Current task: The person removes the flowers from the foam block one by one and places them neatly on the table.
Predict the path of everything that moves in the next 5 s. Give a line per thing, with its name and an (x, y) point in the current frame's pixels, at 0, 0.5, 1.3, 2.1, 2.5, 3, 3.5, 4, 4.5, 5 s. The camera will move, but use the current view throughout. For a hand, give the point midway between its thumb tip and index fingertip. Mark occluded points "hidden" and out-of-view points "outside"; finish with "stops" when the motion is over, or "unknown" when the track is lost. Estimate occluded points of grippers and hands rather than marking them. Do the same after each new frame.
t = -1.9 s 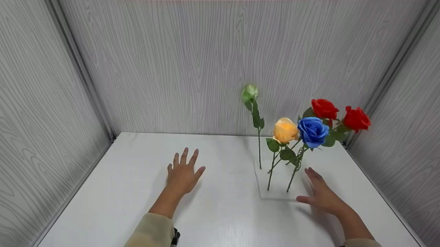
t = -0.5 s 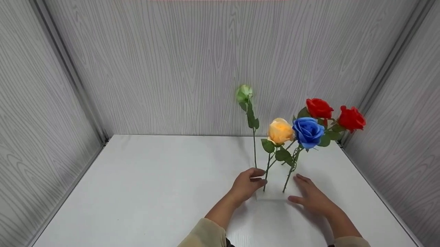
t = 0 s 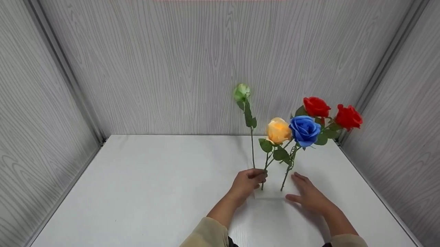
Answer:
peach-yellow rose: (269, 150) (269, 146) (258, 138) (245, 137) (239, 141) (229, 142) (226, 151) (233, 161) (232, 165) (231, 168)
left hand: (263, 170) (263, 169) (257, 161) (244, 160) (239, 164) (229, 163) (226, 169) (231, 175) (231, 177) (230, 179)

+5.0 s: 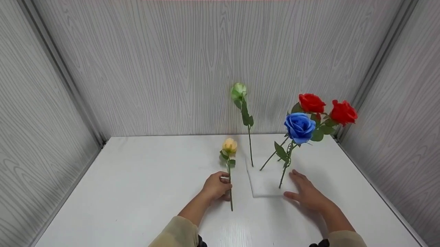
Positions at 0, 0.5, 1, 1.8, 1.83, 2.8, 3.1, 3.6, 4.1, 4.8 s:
blue rose: (291, 148) (291, 148) (291, 148) (291, 148) (291, 148) (291, 148) (291, 148) (293, 153) (289, 156) (285, 155)
left hand: (229, 177) (229, 178) (226, 177) (241, 174) (242, 174) (277, 176) stops

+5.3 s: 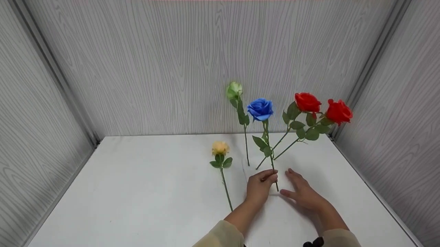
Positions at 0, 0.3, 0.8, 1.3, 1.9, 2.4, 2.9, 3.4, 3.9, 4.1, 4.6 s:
blue rose: (267, 138) (266, 137) (262, 138) (260, 139) (246, 139) (231, 141) (217, 142) (203, 151) (202, 162) (201, 166) (202, 168)
left hand: (275, 170) (271, 170) (266, 169) (262, 172) (248, 174) (234, 173) (220, 172) (207, 178) (203, 183) (202, 185) (202, 187)

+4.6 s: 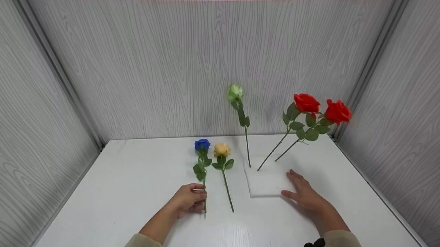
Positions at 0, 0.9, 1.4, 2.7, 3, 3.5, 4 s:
left hand: (204, 188) (203, 193) (201, 190) (243, 160) (243, 156) (245, 154) (245, 150)

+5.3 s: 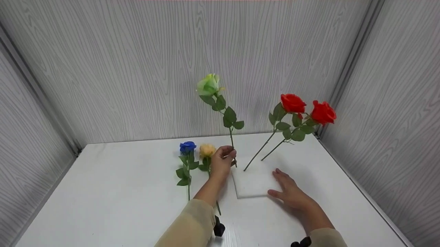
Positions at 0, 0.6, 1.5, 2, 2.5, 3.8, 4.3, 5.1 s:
pale green rose: (228, 117) (220, 121) (211, 130) (206, 133) (200, 138) (174, 144) (167, 158) (166, 174)
left hand: (232, 147) (226, 149) (215, 157) (209, 161) (203, 166) (178, 172) (168, 180) (164, 192)

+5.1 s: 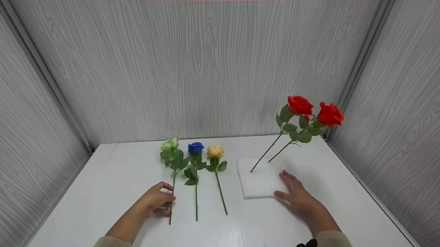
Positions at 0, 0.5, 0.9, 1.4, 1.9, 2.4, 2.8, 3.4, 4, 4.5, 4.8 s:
red rose: (284, 130) (284, 130) (284, 130) (284, 130) (284, 130) (284, 130) (284, 130) (284, 130) (284, 130) (284, 131) (285, 142)
left hand: (172, 190) (172, 191) (172, 194) (173, 196) (171, 190) (192, 172) (217, 170) (245, 165) (254, 162) stops

